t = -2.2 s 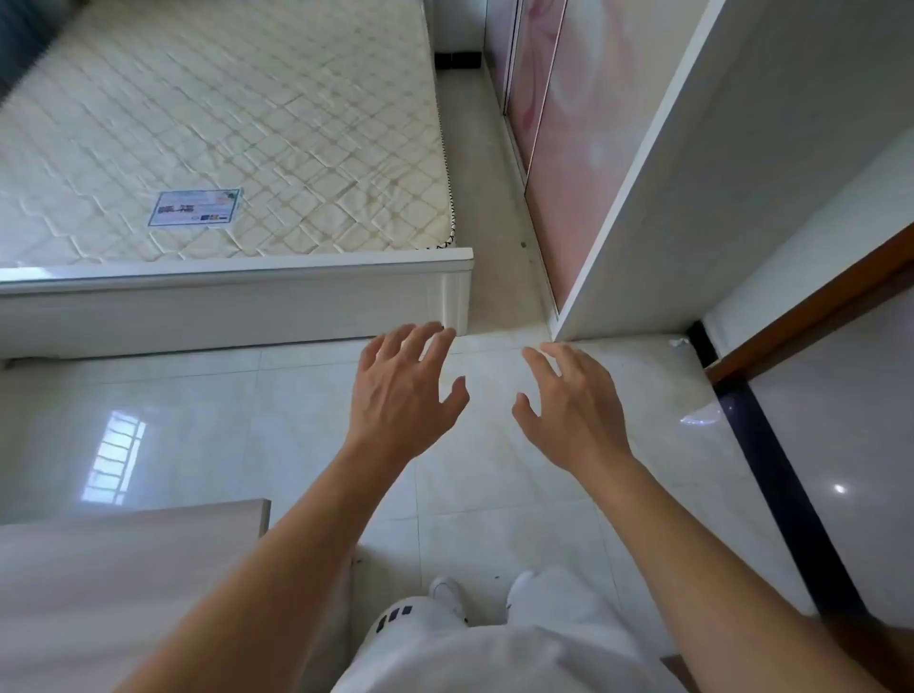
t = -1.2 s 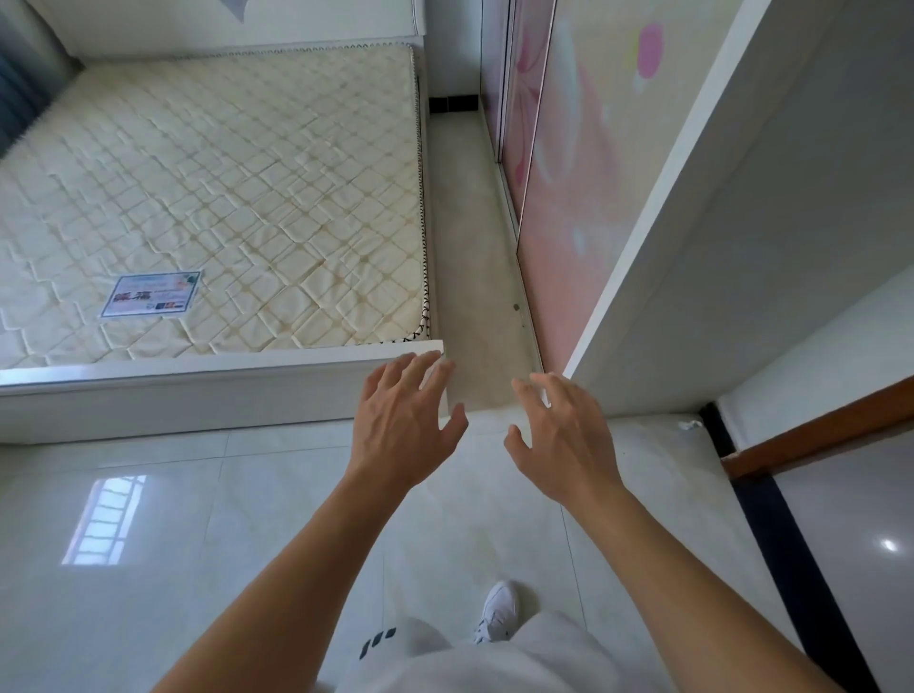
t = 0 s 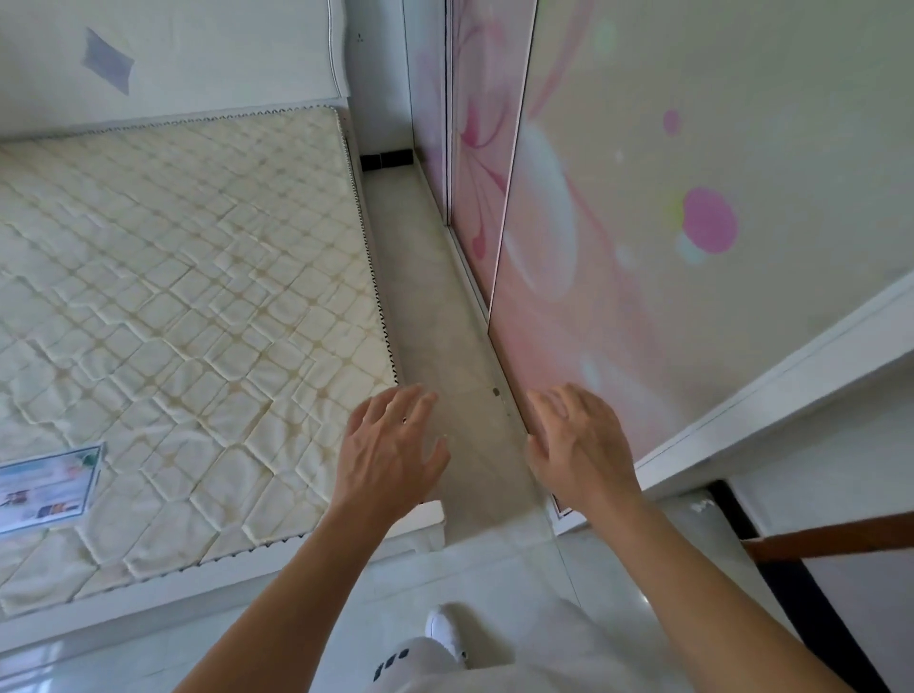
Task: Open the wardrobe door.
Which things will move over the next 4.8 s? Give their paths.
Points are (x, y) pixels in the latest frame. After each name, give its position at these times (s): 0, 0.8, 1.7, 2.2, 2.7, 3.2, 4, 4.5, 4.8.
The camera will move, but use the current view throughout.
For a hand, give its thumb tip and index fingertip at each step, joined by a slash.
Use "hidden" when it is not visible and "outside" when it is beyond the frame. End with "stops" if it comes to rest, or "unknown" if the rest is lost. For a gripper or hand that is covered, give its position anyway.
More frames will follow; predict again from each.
sliding wardrobe door with pink and green print: (671, 200) (671, 200) (862, 19) (896, 29) outside outside outside outside outside
left hand: (441, 437)/(429, 404) (582, 202)/(579, 161) (743, 57)/outside (730, 74)/outside (659, 12)/outside (649, 2)/outside outside outside outside
right hand: (537, 443)/(541, 405) (632, 160)/(635, 114) (781, 23)/outside (761, 61)/outside outside outside outside outside outside

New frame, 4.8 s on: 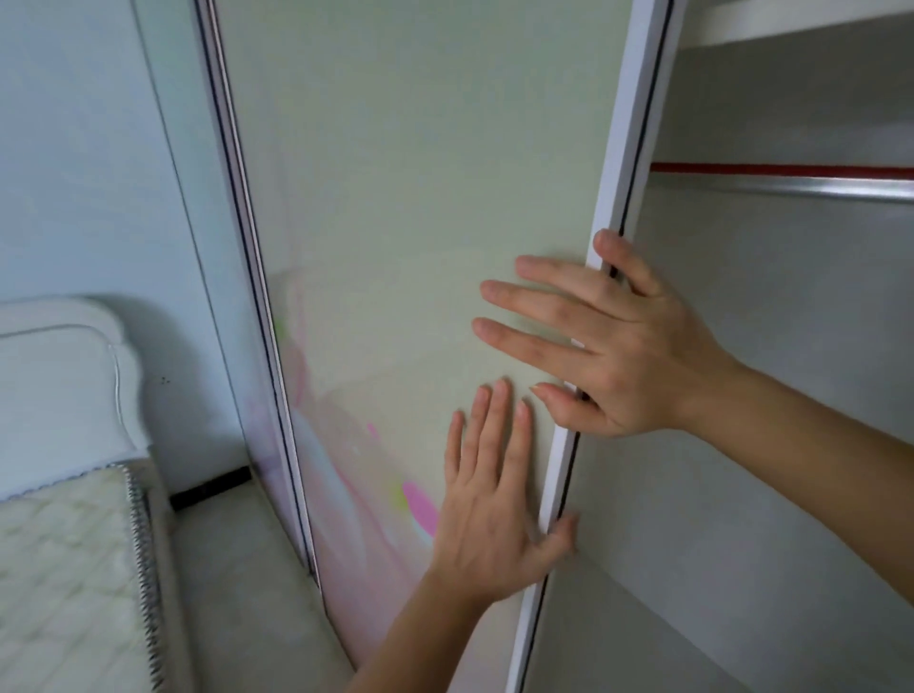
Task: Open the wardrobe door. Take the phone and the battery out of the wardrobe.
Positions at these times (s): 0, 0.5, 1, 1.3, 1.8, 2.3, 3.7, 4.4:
sliding wardrobe door with pink and green print: (421, 300) (383, 301) (375, 288) (378, 294) outside stops
left hand: (574, 500)/(520, 399) (481, 434)/(438, 356) (446, 409)/(410, 339) (445, 408)/(408, 337) (457, 505)/(451, 441) outside/(608, 630) outside outside
right hand: (530, 359)/(485, 298) (438, 314)/(401, 269) (411, 298)/(383, 259) (413, 300)/(389, 263) (490, 451)/(485, 404) outside/(686, 692) outside outside

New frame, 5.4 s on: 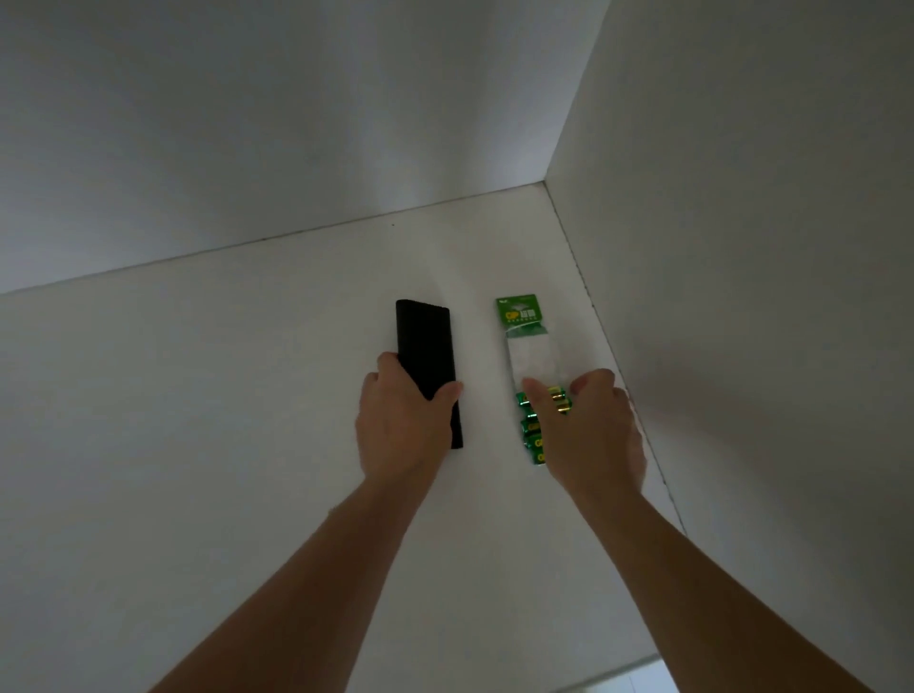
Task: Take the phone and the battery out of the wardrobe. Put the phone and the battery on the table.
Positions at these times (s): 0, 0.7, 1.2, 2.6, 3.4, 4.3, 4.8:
black screwdriver case cover: (430, 372) (460, 409) (464, 410) hidden hidden hidden hidden
green battery pack: (531, 376) (507, 384) (507, 383) hidden hidden hidden hidden
left hand: (455, 380)/(407, 367) (482, 417)/(445, 398) (488, 418)/(451, 399) unknown
right hand: (530, 377)/(571, 392) (505, 387)/(547, 399) (497, 391)/(523, 415) unknown

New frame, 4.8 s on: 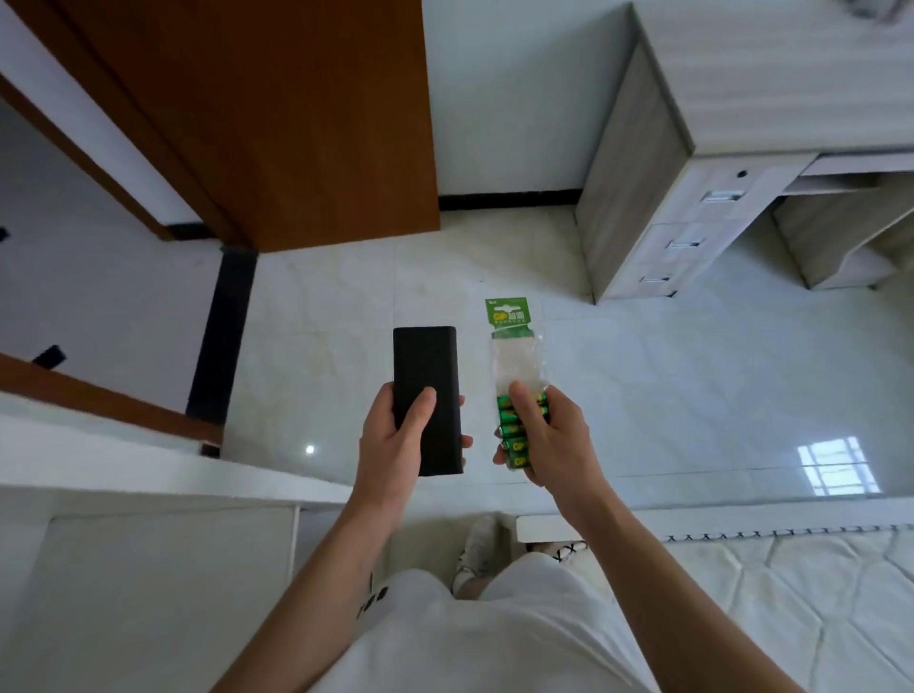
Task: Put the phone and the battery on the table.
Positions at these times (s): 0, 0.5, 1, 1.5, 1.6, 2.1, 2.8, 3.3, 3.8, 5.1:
black screwdriver case cover: (427, 399) (523, 293) (570, 193) (650, 169) (674, 169) (897, 159) outside outside outside outside
green battery pack: (517, 381) (607, 313) (641, 235) (709, 225) (735, 224) outside outside outside outside outside
left hand: (432, 390)/(434, 384) (530, 284)/(533, 284) (578, 185)/(582, 193) (659, 162)/(664, 169) (685, 161)/(688, 169) outside/(912, 158) outside outside outside outside
right hand: (515, 387)/(510, 411) (603, 310)/(591, 332) (637, 226)/(618, 243) (707, 212)/(684, 227) (732, 210)/(709, 224) outside outside outside outside outside

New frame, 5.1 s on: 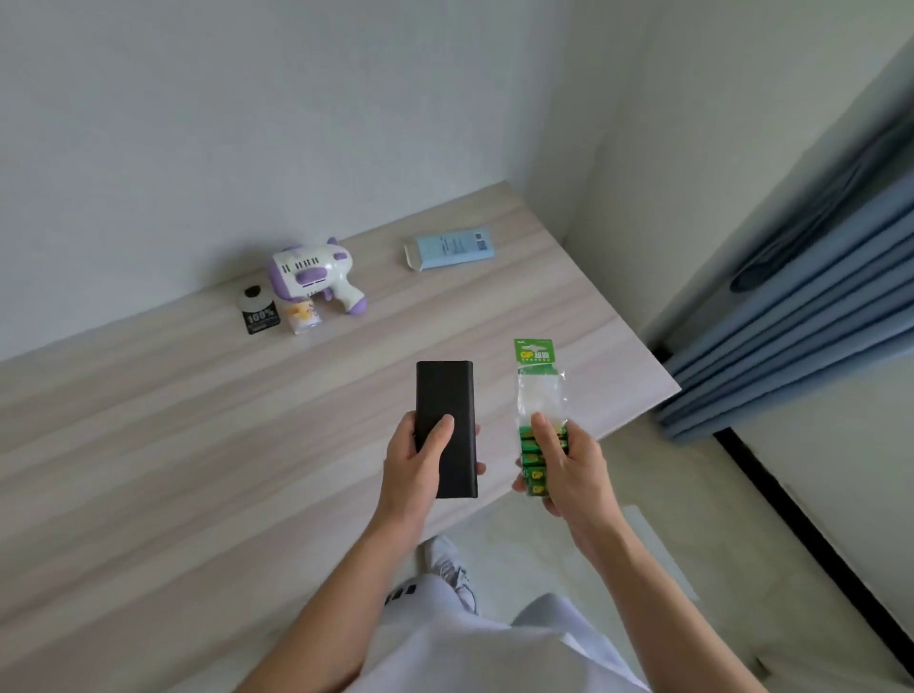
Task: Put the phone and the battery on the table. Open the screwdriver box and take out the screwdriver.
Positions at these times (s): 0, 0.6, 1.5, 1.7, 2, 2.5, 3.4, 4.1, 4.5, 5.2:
black screwdriver case cover: (447, 429) (417, 371) (370, 403) (359, 409) (352, 411) (362, 389) (449, 309) (460, 333) (467, 340) (476, 351)
green battery pack: (541, 416) (487, 352) (430, 380) (422, 386) (428, 380) stops
left hand: (449, 416)/(452, 411) (414, 383)/(411, 379) (381, 418)/(381, 421) (374, 424)/(374, 427) (368, 426)/(369, 426) (375, 405)/(377, 406) (432, 337)/(440, 344) (425, 338)/(442, 349) (420, 334)/(439, 346) (413, 331)/(436, 343)
right hand: (534, 417)/(530, 444) (486, 358)/(489, 383) (437, 397)/(454, 404) (430, 404)/(448, 410) (432, 397)/(457, 399) (454, 389)/(469, 388) (429, 304)/(436, 333) (429, 313)/(441, 340) (428, 324)/(438, 346) (430, 332)/(434, 349)

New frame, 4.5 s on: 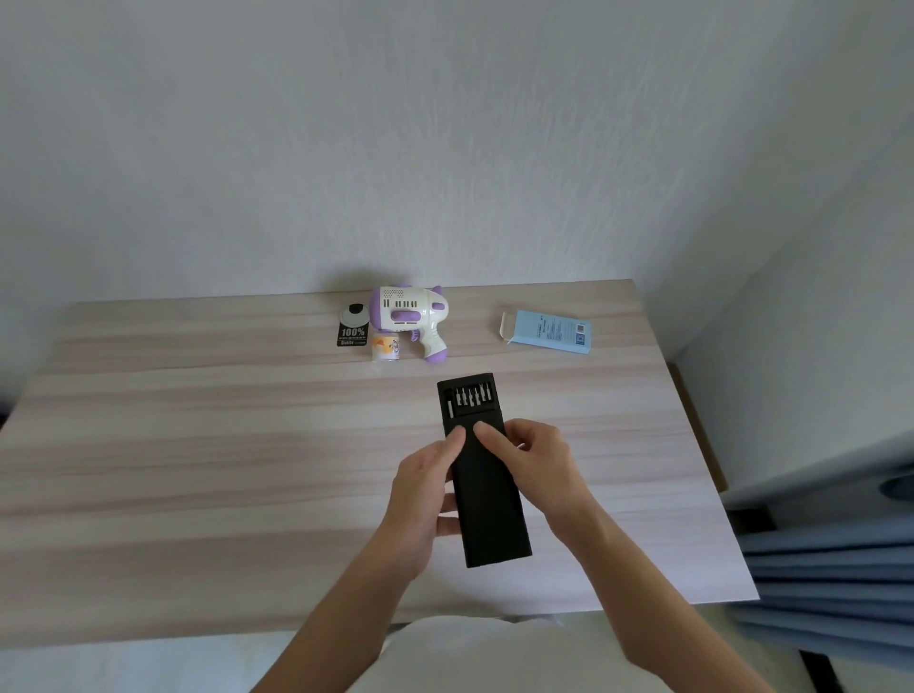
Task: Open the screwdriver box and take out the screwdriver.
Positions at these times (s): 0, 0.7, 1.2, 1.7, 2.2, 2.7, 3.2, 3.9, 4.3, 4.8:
black screwdriver case cover: (490, 492) (494, 509) (495, 525) (475, 518) (403, 527) (411, 486) (370, 479) (383, 482) stops
black tray of screwdriver bits: (468, 399) (464, 409) (439, 416) (396, 435) (326, 475) (264, 480) (280, 480) (359, 445) (480, 429) (499, 438)
left hand: (465, 435)/(481, 451) (459, 429)/(479, 448) (448, 452)/(461, 450) (419, 468)/(422, 456) (342, 490)/(348, 478) (263, 481)/(266, 465) (277, 491)/(283, 477) (350, 459)/(362, 438) (467, 439)/(478, 420) (489, 445)/(500, 427)
right hand: (478, 427)/(481, 450) (476, 437)/(475, 452) (466, 449)/(472, 461) (458, 490)/(462, 483) (422, 525)/(433, 529) (438, 495)/(441, 489) (389, 492)/(399, 489) (431, 442)/(423, 443) (492, 403)/(476, 386) (504, 416)/(482, 398)

